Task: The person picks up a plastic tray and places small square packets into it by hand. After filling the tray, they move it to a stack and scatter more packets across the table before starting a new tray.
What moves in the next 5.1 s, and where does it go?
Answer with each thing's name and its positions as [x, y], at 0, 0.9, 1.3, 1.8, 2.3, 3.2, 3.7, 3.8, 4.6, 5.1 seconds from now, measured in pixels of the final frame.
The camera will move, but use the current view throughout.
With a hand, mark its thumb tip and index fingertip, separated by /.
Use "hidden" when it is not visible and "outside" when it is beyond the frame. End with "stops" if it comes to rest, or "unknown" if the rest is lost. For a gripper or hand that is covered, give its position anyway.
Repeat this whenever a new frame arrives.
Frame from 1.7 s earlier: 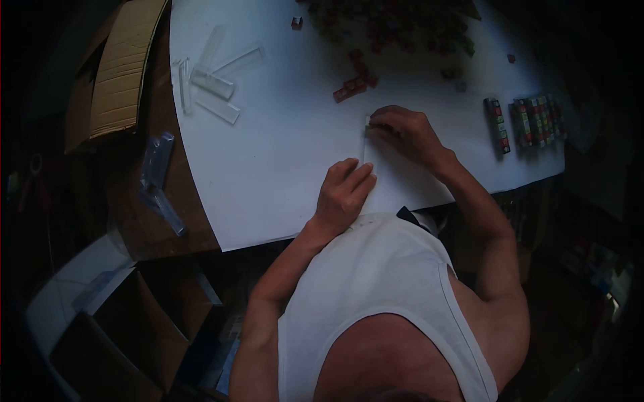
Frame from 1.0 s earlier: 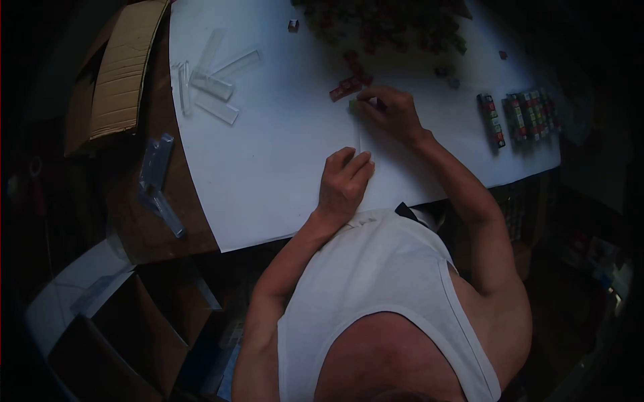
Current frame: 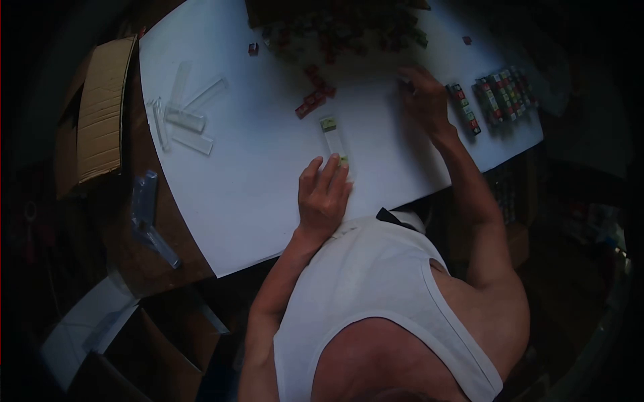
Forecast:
red square packet: [328, 91] [328, 91] [328, 91] [328, 91] [328, 91] [328, 91] [334, 111] [338, 110] [328, 127] [329, 128]
right hand: [399, 81]/[397, 73] [344, 159]/[342, 152] [358, 78]/[354, 73] [375, 45]/[368, 19] [363, 47]/[358, 32] [335, 105]/[330, 94] [340, 116]/[335, 108] [343, 117]/[340, 109] [333, 126]/[328, 121] [324, 89]/[315, 77]

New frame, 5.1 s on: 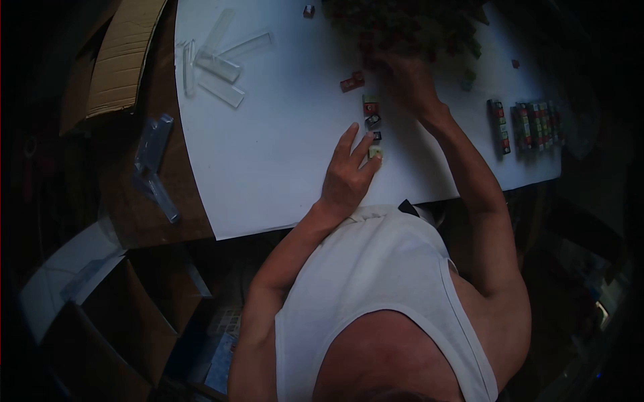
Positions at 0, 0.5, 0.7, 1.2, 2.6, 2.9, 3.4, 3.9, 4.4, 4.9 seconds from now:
clear plastic tray: [372, 128] [374, 128] [374, 128] [373, 127] [372, 126] [372, 125] [370, 127] [372, 128] [370, 124] [420, 124]
green square packet: [369, 99] [369, 99] [369, 99] [369, 99] [369, 99] [369, 99] [369, 99] [369, 99] [369, 99] [412, 110]
black square packet: [372, 121] [372, 121] [372, 121] [372, 121] [372, 121] [372, 121] [372, 121] [372, 121] [372, 121] [422, 126]
red square packet: [370, 109] [370, 109] [370, 109] [370, 109] [370, 109] [370, 109] [370, 109] [370, 109] [370, 109] [415, 117]
red square packet: [368, 62] [369, 65] [380, 100] [374, 141] [373, 143] [377, 142] [372, 146] [377, 148] [376, 148] hidden
yellow-green square packet: hidden hidden hidden hidden hidden [417, 73] [370, 129] [374, 126] [372, 126] [426, 134]
left hand: [375, 163]/[376, 158] [377, 164]/[377, 159] [373, 166]/[376, 160] [370, 165]/[376, 159] [372, 164]/[376, 157] [377, 167]/[379, 151] [376, 169]/[377, 157] [374, 171]/[377, 165] [373, 171]/[377, 167] [382, 185]/[390, 180]
right hand: [376, 70]/[369, 55] [374, 71]/[370, 58] [386, 109]/[384, 99] [382, 147]/[377, 139] [427, 50]/[418, 37] [416, 81]/[411, 68] [380, 132]/[376, 126] [386, 126]/[384, 123] [369, 113]/[372, 109] [422, 134]/[428, 123]

